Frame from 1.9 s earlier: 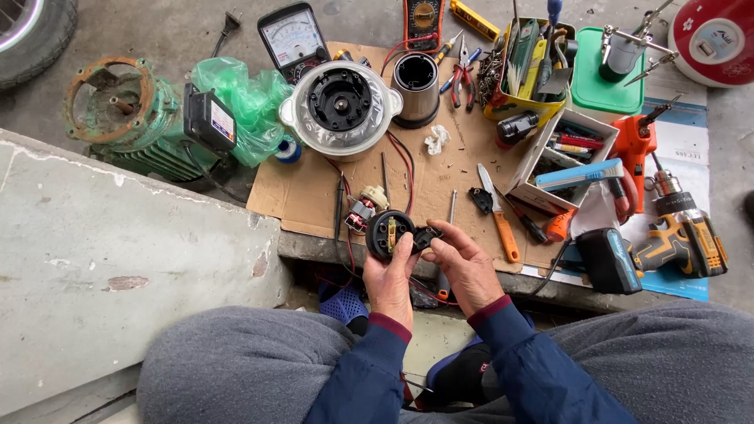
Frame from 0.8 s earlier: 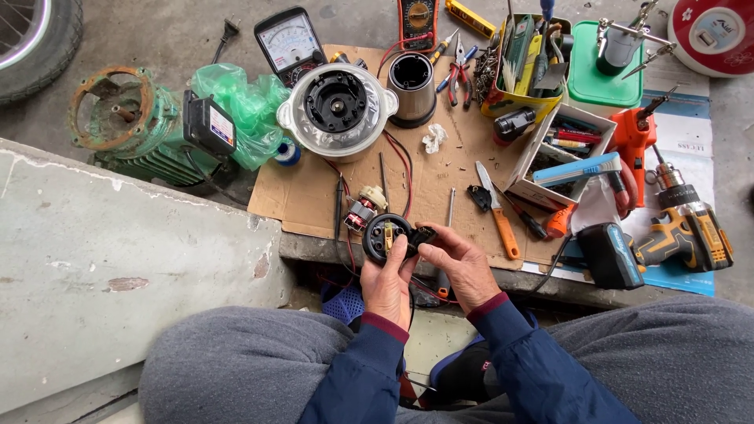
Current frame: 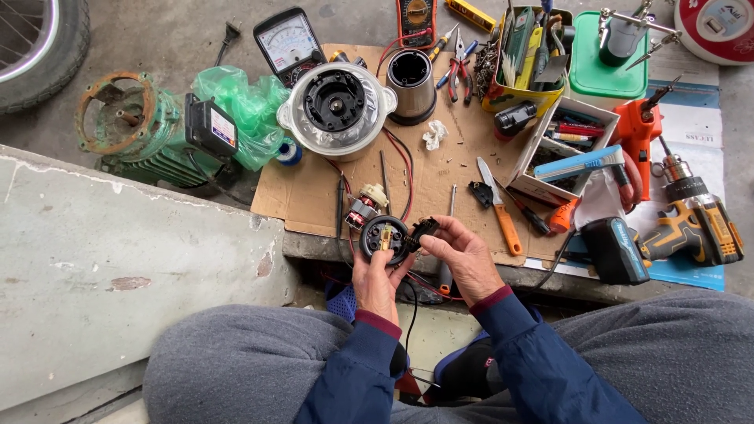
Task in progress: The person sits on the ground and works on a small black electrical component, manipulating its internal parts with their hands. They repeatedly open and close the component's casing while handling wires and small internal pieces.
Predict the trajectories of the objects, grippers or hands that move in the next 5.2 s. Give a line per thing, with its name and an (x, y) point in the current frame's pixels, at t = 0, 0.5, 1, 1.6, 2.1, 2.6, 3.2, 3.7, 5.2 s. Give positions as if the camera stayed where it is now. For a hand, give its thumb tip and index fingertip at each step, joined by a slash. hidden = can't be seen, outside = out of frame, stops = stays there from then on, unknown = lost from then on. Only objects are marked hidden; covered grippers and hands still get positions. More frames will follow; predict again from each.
round black plastic housing with brass contacts: (384, 239) (383, 240) (380, 241) (374, 241) (392, 217) (390, 211) (390, 225) (394, 234) (403, 242)
small black plastic switch button: (424, 231) (423, 232) (424, 233) (418, 237) (385, 271) (377, 279) (386, 282) (422, 242) (419, 240)
left hand: (393, 248)/(379, 231) (394, 248)/(378, 239) (391, 246)/(372, 240) (378, 244)/(350, 232) (379, 221)/(395, 219) (370, 223)/(389, 209) (378, 229)/(371, 219) (397, 238)/(384, 219) (409, 260)/(399, 228)
right hand: (422, 238)/(425, 216) (425, 239)/(424, 221) (428, 237)/(426, 223) (422, 241)/(414, 230) (382, 286)/(385, 263) (366, 291)/(380, 267) (387, 284)/(383, 268) (421, 242)/(420, 227) (415, 244)/(420, 228)

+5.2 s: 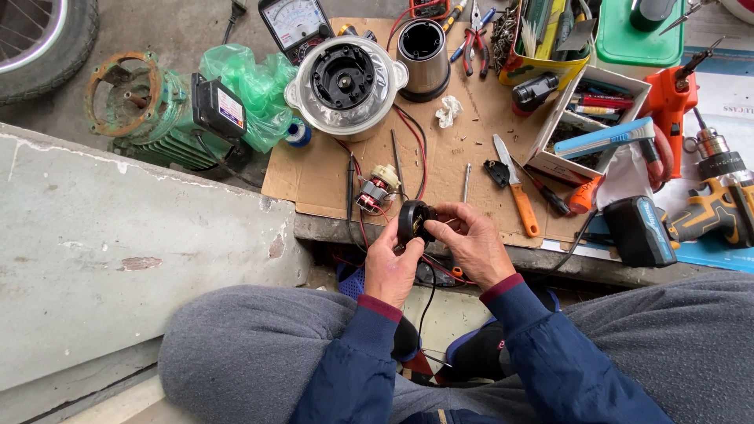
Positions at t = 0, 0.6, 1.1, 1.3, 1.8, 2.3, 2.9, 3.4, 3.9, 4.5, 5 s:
round black plastic housing with brass contacts: (413, 223) (414, 225) (414, 225) (416, 225) (420, 228) (419, 232) (411, 217) (421, 200) (412, 206) stops
left hand: (419, 241)/(409, 208) (420, 241)/(412, 208) (421, 236)/(412, 207) (422, 237)/(413, 209) (425, 235)/(417, 214) (424, 225)/(413, 211) (409, 195)/(406, 197) (410, 180)/(416, 184) (396, 191)/(410, 187) (395, 180)/(400, 190) (405, 187)/(398, 189)
right hand: (426, 225)/(432, 208) (426, 227)/(434, 211) (426, 226)/(435, 212) (427, 227)/(436, 211) (428, 227)/(435, 208) (427, 230)/(434, 209) (414, 215)/(415, 197) (431, 189)/(431, 176) (429, 196)/(424, 180) (425, 200)/(429, 176) (426, 206)/(426, 186)

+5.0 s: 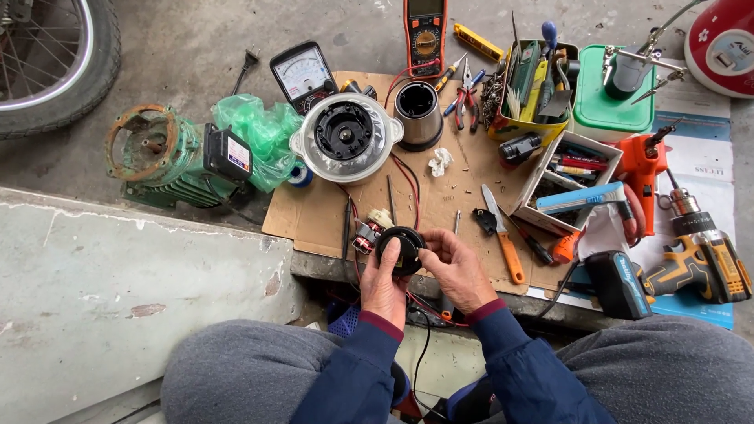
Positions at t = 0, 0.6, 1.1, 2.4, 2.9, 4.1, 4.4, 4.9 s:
round black plastic housing with brass contacts: (401, 251) (397, 252) (396, 251) (381, 256) (397, 258) (399, 258) (406, 264) (405, 266)
small black plastic switch button: hidden hidden hidden (382, 249) (396, 251) (400, 251) (405, 253) (405, 257)
left hand: (399, 236)/(392, 236) (415, 247)/(392, 242) (414, 244)/(389, 239) (385, 251)/(360, 243) (395, 254)/(378, 238) (404, 259)/(376, 235) (394, 249)/(386, 247) (384, 250)/(384, 258)
right hand: (418, 253)/(419, 233) (418, 252)/(413, 234) (410, 259)/(411, 225) (397, 250)/(398, 228) (413, 249)/(414, 227) (414, 256)/(414, 234) (411, 253)/(415, 240) (421, 247)/(420, 260)

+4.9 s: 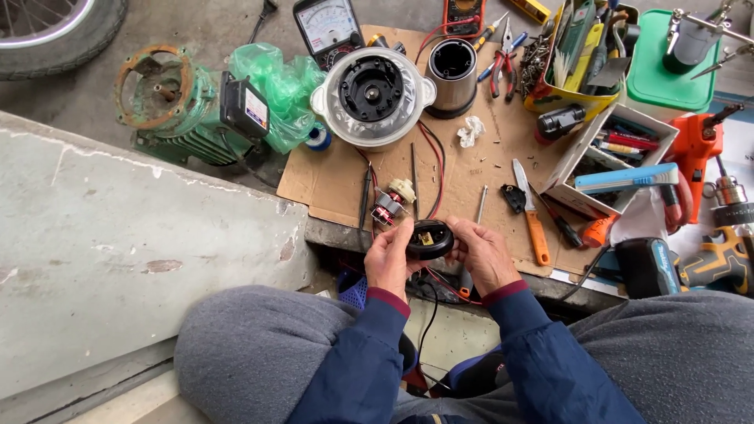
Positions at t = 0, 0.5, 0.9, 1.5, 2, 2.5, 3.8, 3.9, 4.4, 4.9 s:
round black plastic housing with brass contacts: (429, 239) (420, 239) (415, 238) (419, 241) (426, 242) (427, 244) (437, 242) (429, 233) (443, 233) (450, 230)
small black plastic switch button: (429, 230) (421, 230) (418, 234) (420, 235) (428, 235) (428, 237) (439, 232) (431, 225) (445, 223) (455, 222)
left hand: (409, 221)/(406, 230) (410, 222)/(394, 217) (411, 225)/(396, 215) (432, 240)/(401, 218) (418, 231)/(407, 224) (418, 232)/(407, 229) (423, 231)/(411, 233) (413, 228)/(402, 233) (444, 227)/(433, 208) (452, 217)/(444, 209)
right hand: (447, 220)/(445, 233) (439, 237)/(441, 217) (427, 251)/(433, 223) (431, 232)/(431, 222) (437, 232)/(435, 217) (440, 232)/(437, 218) (457, 219)/(451, 223) (466, 218)/(451, 219) (456, 236)/(458, 222) (470, 224)/(464, 216)

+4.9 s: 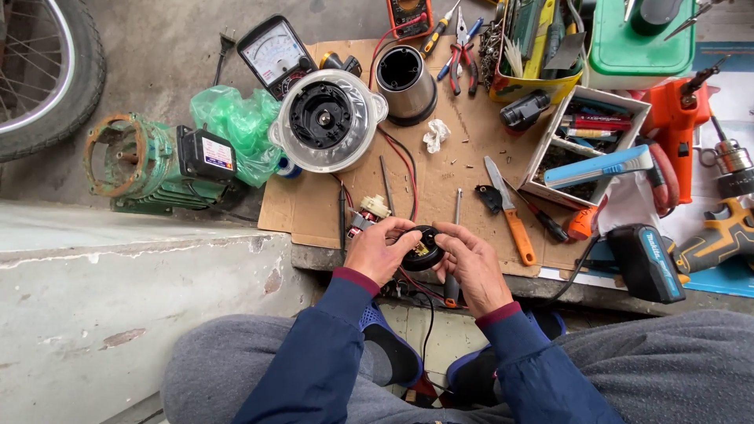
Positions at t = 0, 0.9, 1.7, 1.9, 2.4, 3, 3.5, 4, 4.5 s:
left hand: (419, 235)/(414, 226) (428, 245)/(409, 226) (425, 252)/(407, 219) (424, 252)/(406, 220) (425, 247)/(404, 217) (425, 240)/(419, 222) (423, 238)/(411, 222) (423, 242)/(409, 229) (426, 245)/(408, 234)

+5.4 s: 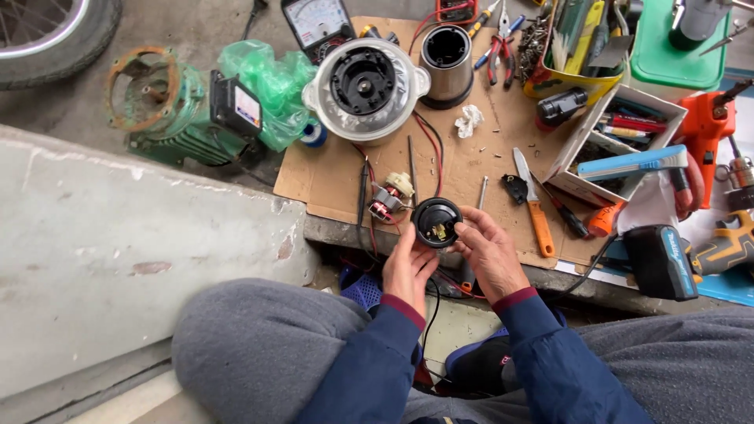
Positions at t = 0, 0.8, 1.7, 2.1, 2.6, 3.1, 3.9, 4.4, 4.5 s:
left hand: (415, 222)/(421, 231) (410, 214)/(410, 206) (420, 212)/(425, 212) (419, 213)/(427, 218) (415, 213)/(426, 219) (409, 211)/(421, 215) (415, 210)/(421, 211) (435, 216)/(431, 210) (437, 216)/(432, 210)
right hand: (458, 227)/(457, 210) (431, 230)/(439, 208) (436, 235)/(439, 211) (438, 236)/(442, 213) (442, 227)/(445, 207) (446, 224)/(451, 202) (447, 224)/(448, 201) (445, 223)/(453, 210) (448, 222)/(454, 211)

